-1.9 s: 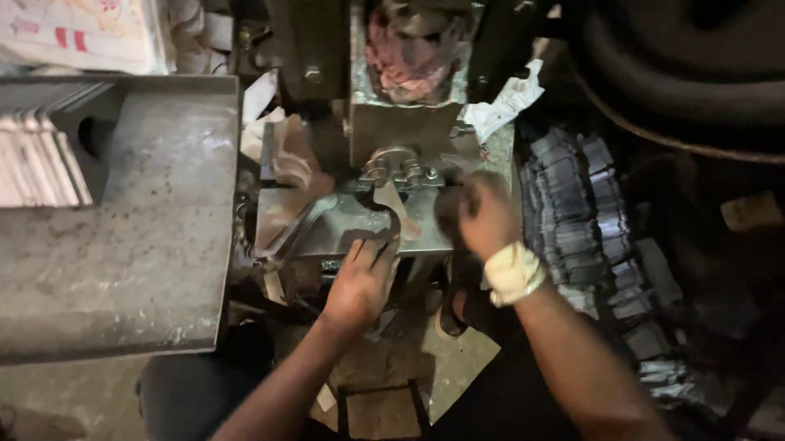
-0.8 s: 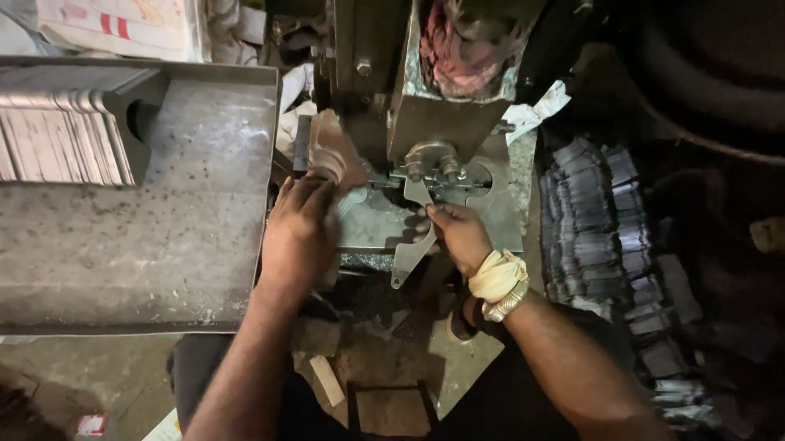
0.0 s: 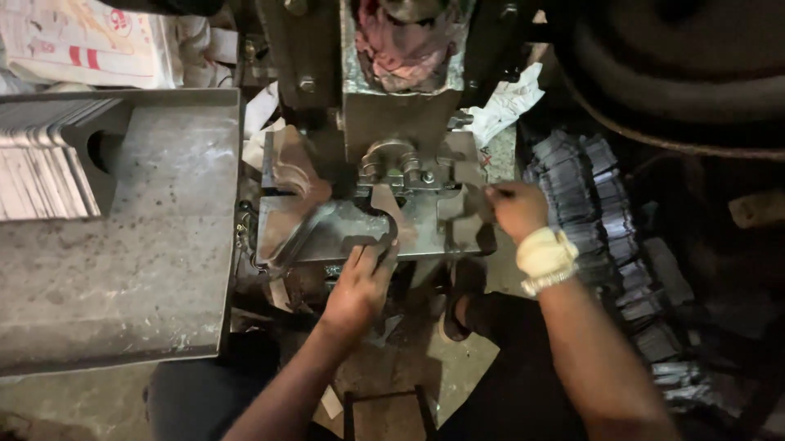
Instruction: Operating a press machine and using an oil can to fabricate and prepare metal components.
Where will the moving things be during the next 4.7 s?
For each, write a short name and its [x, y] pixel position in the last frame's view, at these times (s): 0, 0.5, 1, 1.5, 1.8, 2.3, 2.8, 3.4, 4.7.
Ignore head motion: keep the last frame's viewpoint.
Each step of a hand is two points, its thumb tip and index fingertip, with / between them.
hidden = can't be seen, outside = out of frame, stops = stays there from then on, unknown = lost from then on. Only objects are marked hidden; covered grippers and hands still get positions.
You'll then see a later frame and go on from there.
flat notched metal plate: [397, 227] [397, 230] [389, 272] [394, 235] [394, 237] [432, 249] [468, 189] [468, 197] [468, 197]
flat notched metal plate: [309, 194] [309, 194] [309, 194] [309, 186] [343, 219] [395, 233] [399, 227] [390, 228] [397, 235]
left hand: [383, 281]/[395, 243] [389, 273]/[394, 244] [383, 295]/[380, 253] [294, 232]/[292, 205] [321, 261]/[323, 228] [383, 278]/[387, 253] [385, 285]/[391, 255] [389, 275]/[389, 252] [310, 248]/[312, 217]
right hand: [485, 191]/[488, 190] [451, 212]/[451, 196] [407, 280]/[398, 262] [401, 212]/[394, 224] [400, 213]/[393, 223] [453, 236]/[449, 232] [470, 179]/[473, 174] [400, 263]/[384, 229] [406, 219]/[399, 223]

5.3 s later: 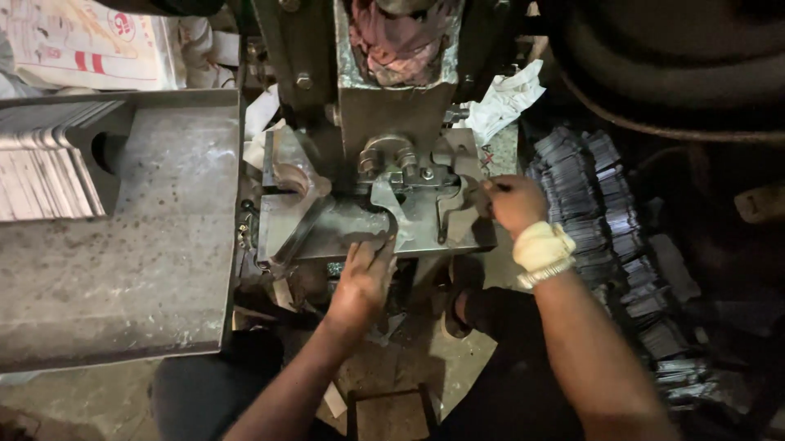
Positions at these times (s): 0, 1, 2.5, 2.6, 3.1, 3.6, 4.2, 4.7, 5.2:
flat notched metal plate: [397, 223] [382, 256] [474, 210] [468, 188] [466, 180] [466, 180] [466, 180] [466, 180] hidden
flat notched metal plate: [312, 191] [312, 191] [398, 224] [398, 218] [400, 228] [376, 262] [396, 232] [406, 229] [471, 185]
flat notched metal plate: hidden hidden [308, 192] [308, 192] [308, 192] [308, 192] [307, 184] [392, 241] [400, 222]
left hand: [391, 263]/[393, 238] [351, 278]/[353, 242] [393, 267]/[392, 240] [390, 268]/[390, 238] [392, 268]/[391, 240] [358, 276]/[358, 241] [300, 225]/[291, 197] [377, 287]/[383, 261] [395, 268]/[393, 241]
right hand: [484, 182]/[488, 181] [407, 269]/[397, 259] [479, 193]/[484, 192] [472, 175]/[479, 174] [442, 222]/[435, 199] [409, 265]/[397, 248] [400, 207]/[396, 223] [411, 218]/[403, 223] [484, 174]/[491, 172]

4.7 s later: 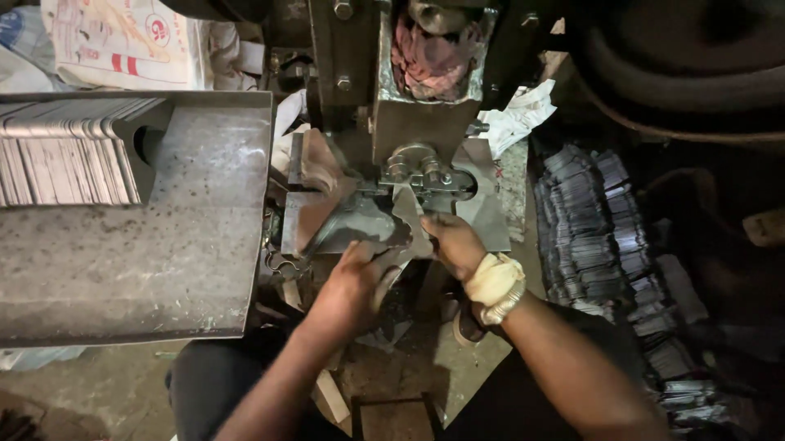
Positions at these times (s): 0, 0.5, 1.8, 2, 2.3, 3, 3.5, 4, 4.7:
flat notched metal plate: [420, 230] [483, 192] [481, 185] [481, 185] [481, 185] hidden hidden hidden hidden
flat notched metal plate: [410, 235] [416, 221] [416, 234] [411, 233] [410, 228] [485, 203] [477, 182] [481, 189] [481, 189]
flat notched metal plate: [336, 189] [336, 189] [336, 189] [335, 182] [338, 181] [413, 219] [411, 218] [409, 228] [409, 230]
left hand: [394, 279]/[401, 255] [410, 264]/[409, 238] [324, 218]/[316, 193] [323, 224]/[317, 191] [331, 224]/[331, 195] [407, 261]/[407, 237] [407, 265]/[408, 240] [403, 275]/[402, 246] [320, 224]/[318, 194]
right hand: [425, 220]/[418, 224] [496, 182]/[503, 181] [422, 216]/[411, 225] [416, 209]/[407, 221] [416, 208]/[406, 218] [495, 198]/[499, 197] [475, 188]/[480, 180] [419, 256]/[406, 230] [414, 209]/[406, 221]

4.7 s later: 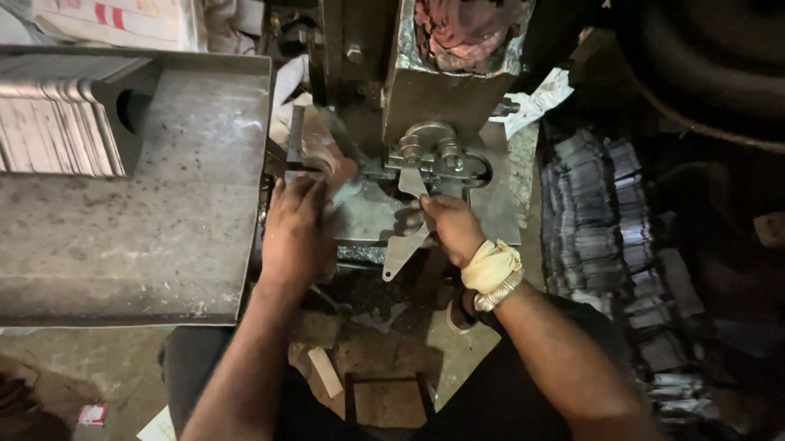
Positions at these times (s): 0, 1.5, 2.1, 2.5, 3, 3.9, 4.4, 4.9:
flat notched metal plate: [417, 220] [500, 174] [499, 184] stops
flat notched metal plate: [337, 167] [422, 220] [422, 234] [422, 234] [418, 226] [421, 216] stops
left hand: [323, 213]/[323, 181] [409, 266]/[415, 237] [413, 282]/[411, 252] [418, 289]/[415, 267] [418, 282]/[421, 252] [403, 275]/[422, 234] [405, 270]/[420, 232] [417, 264]/[419, 236]
right hand: [423, 199]/[413, 210] [499, 174]/[512, 163] [471, 225]/[479, 212] [427, 246]/[435, 230] [422, 226]/[422, 218] [430, 207]/[433, 198] [444, 218]/[448, 204] [435, 251]/[418, 215]

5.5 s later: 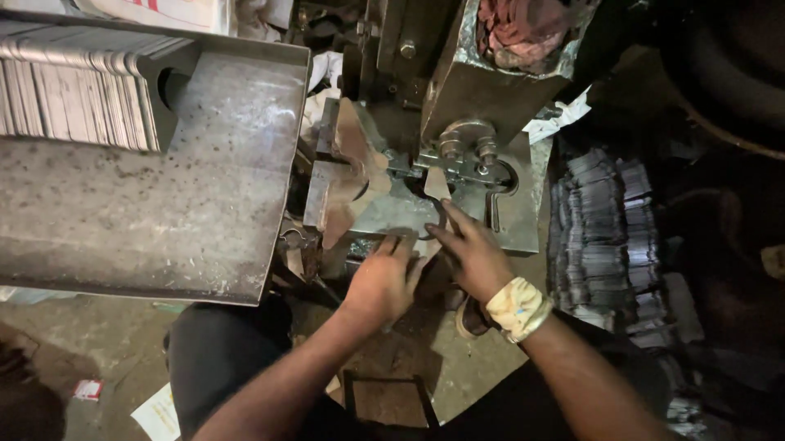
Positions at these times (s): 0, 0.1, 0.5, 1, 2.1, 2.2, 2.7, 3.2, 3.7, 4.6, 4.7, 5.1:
flat notched metal plate: [442, 220] [442, 222] [434, 240] [454, 249] [444, 216] [443, 218] [442, 219] [446, 216] [534, 200] [527, 186] stops
flat notched metal plate: [367, 167] [367, 167] [367, 167] [367, 167] [367, 167] [367, 167] [370, 165] [434, 226] [443, 210] [443, 207] [442, 214] [442, 222]
left hand: [420, 261]/[410, 235] [424, 263]/[407, 242] [427, 274]/[429, 279] [386, 261]/[366, 232] [350, 215]/[358, 179] [352, 216]/[359, 181] [360, 210]/[363, 183] [405, 272]/[423, 237] [419, 262]/[443, 224] [435, 256]/[439, 230] [435, 259]/[437, 236] [359, 202]/[350, 165]
right hand: [446, 258]/[428, 225] [444, 249]/[429, 225] [449, 266]/[431, 246] [458, 241]/[450, 238] [450, 194]/[444, 209] [450, 193]/[444, 209] [447, 194]/[441, 206] [450, 195]/[446, 206] [545, 191]/[549, 193] [458, 249]/[448, 211] [456, 254]/[446, 219] [454, 204]/[443, 213]

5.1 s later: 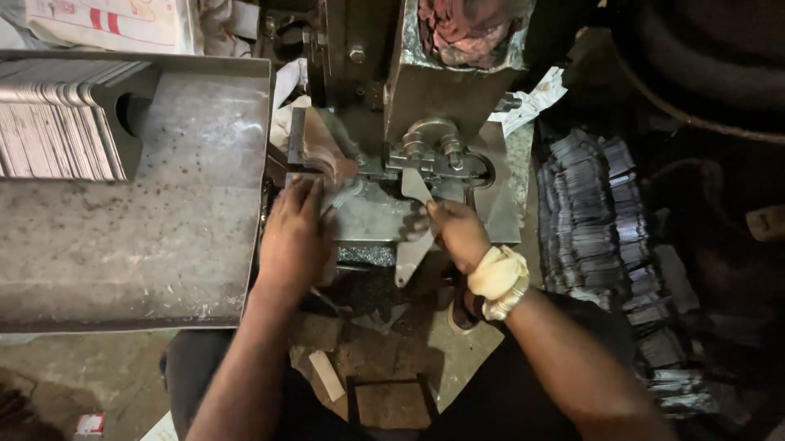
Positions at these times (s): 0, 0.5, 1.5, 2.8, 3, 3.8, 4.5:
flat notched metal plate: [422, 225] [420, 223] [501, 174] [502, 179] [502, 179] hidden hidden
flat notched metal plate: [336, 164] [355, 183] [430, 214] [417, 218] [418, 224] [507, 200] [506, 188]
flat notched metal plate: hidden hidden [340, 169] [340, 169] [339, 168] [421, 215] [424, 215]
left hand: [331, 216]/[317, 180] [344, 229]/[345, 196] [414, 263]/[421, 236] [333, 215]/[328, 182] [327, 210]/[325, 182] [418, 258]/[419, 231] [423, 259]/[424, 235]
right hand: [430, 207]/[421, 216] [429, 204]/[418, 211] [502, 169]/[509, 164] [426, 194]/[415, 205] [425, 197]/[415, 208] [525, 186]/[527, 183] [444, 250]/[434, 212]

